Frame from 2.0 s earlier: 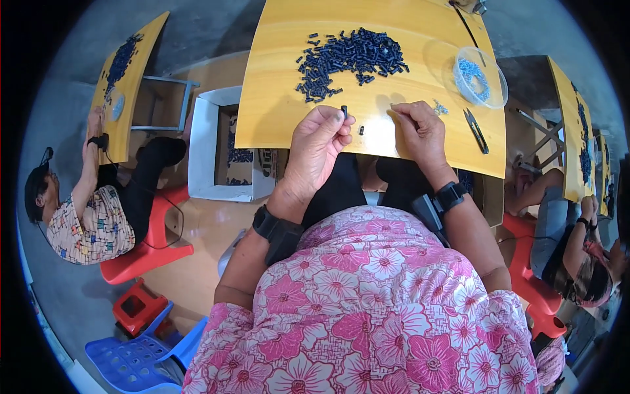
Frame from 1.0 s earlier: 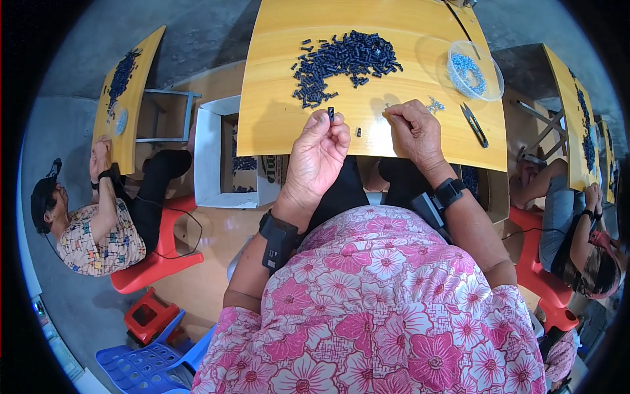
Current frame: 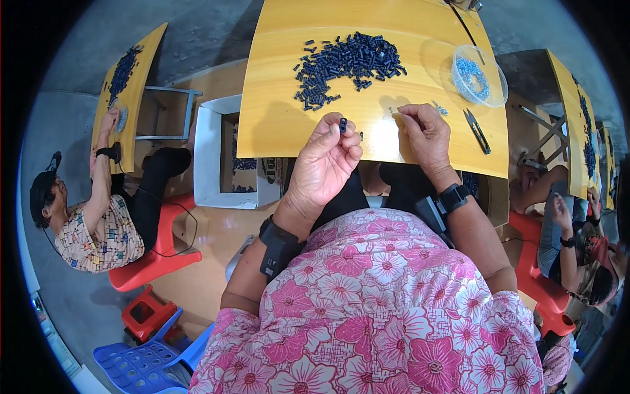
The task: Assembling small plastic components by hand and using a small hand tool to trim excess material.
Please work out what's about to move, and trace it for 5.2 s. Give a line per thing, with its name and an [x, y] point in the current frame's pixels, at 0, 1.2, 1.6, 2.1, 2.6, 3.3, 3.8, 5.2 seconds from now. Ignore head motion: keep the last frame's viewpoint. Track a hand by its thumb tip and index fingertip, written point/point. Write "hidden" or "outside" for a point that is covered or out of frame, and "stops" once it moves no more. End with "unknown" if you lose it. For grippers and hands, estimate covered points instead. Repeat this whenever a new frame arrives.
small dark blue plastic component: [343, 126] [349, 135] [352, 131] [356, 128] [352, 126] [355, 127] [357, 126] [370, 142]
left hand: [332, 126]/[337, 119] [340, 136]/[339, 131] [344, 133]/[343, 127] [347, 130]/[347, 124] [343, 129]/[344, 124] [346, 130]/[347, 123] [348, 129]/[349, 123] [361, 142]/[362, 134]
right hand: [404, 118]/[404, 114] [400, 116]/[397, 110] [398, 116]/[398, 114] [400, 117]/[398, 114] [408, 130]/[404, 119] [404, 145]/[400, 141] [397, 154]/[394, 149] [381, 138]/[370, 124]

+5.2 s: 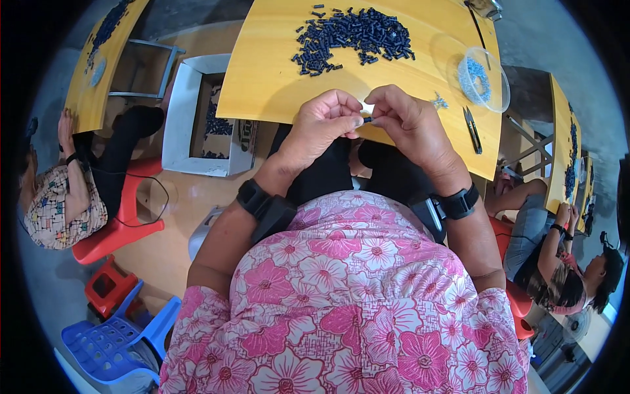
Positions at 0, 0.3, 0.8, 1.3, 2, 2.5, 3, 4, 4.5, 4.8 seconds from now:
small dark blue plastic component: [366, 120] [365, 119] [366, 117] [366, 116] [364, 120] [362, 113] [360, 108] [358, 106] [359, 109] [355, 106]
left hand: [357, 118]/[358, 111] [357, 119]/[358, 110] [357, 117]/[357, 108] [358, 116]/[359, 109] [356, 117]/[358, 111] [352, 114]/[354, 109] [349, 109]/[351, 104] [349, 108]/[351, 105] [352, 109]/[352, 105] [345, 109]/[348, 104]
right hand: [379, 118]/[371, 101] [376, 120]/[374, 114] [378, 115]/[373, 103] [378, 116]/[372, 101] [375, 113]/[369, 106] [370, 114]/[365, 100] [371, 114]/[365, 104] [368, 107]/[360, 100] [369, 115]/[364, 104] [373, 109]/[368, 96]

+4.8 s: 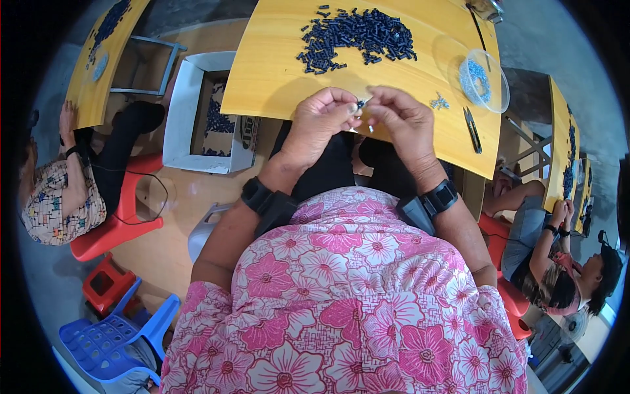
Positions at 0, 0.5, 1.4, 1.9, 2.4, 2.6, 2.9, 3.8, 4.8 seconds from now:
small dark blue plastic component: [359, 104] [322, 91] [352, 116] [359, 120] [365, 120] [365, 119] [363, 120] [364, 123] [368, 128]
left hand: [350, 107]/[353, 102] [315, 93]/[325, 81] [345, 118]/[356, 111] [352, 124]/[361, 118] [358, 123]/[366, 119] [358, 125]/[365, 121] [358, 124]/[364, 122] [359, 129]/[363, 122] [362, 136]/[366, 127]
right hand: [377, 108]/[373, 95] [369, 105]/[365, 92] [386, 111]/[380, 103] [382, 121]/[374, 111] [380, 122]/[372, 113] [379, 124]/[372, 115] [377, 126]/[370, 119] [381, 120]/[375, 110] [382, 119]/[373, 111]

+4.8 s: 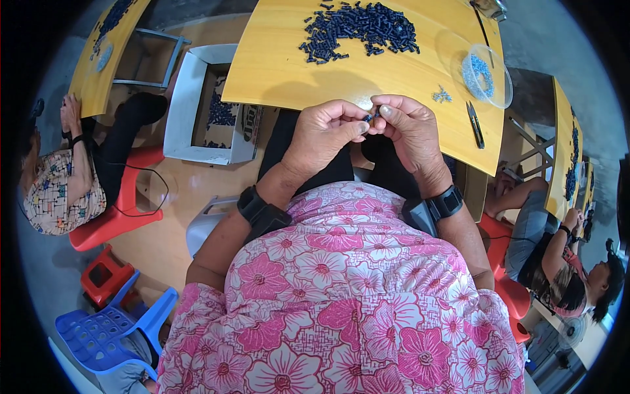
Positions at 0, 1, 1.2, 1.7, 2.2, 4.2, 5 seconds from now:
right hand: [383, 109]/[374, 102] [382, 109]/[377, 106] [381, 110]/[376, 107] [381, 114]/[376, 113] [377, 116]/[373, 116] [377, 109]/[368, 106] [375, 117]/[372, 116]

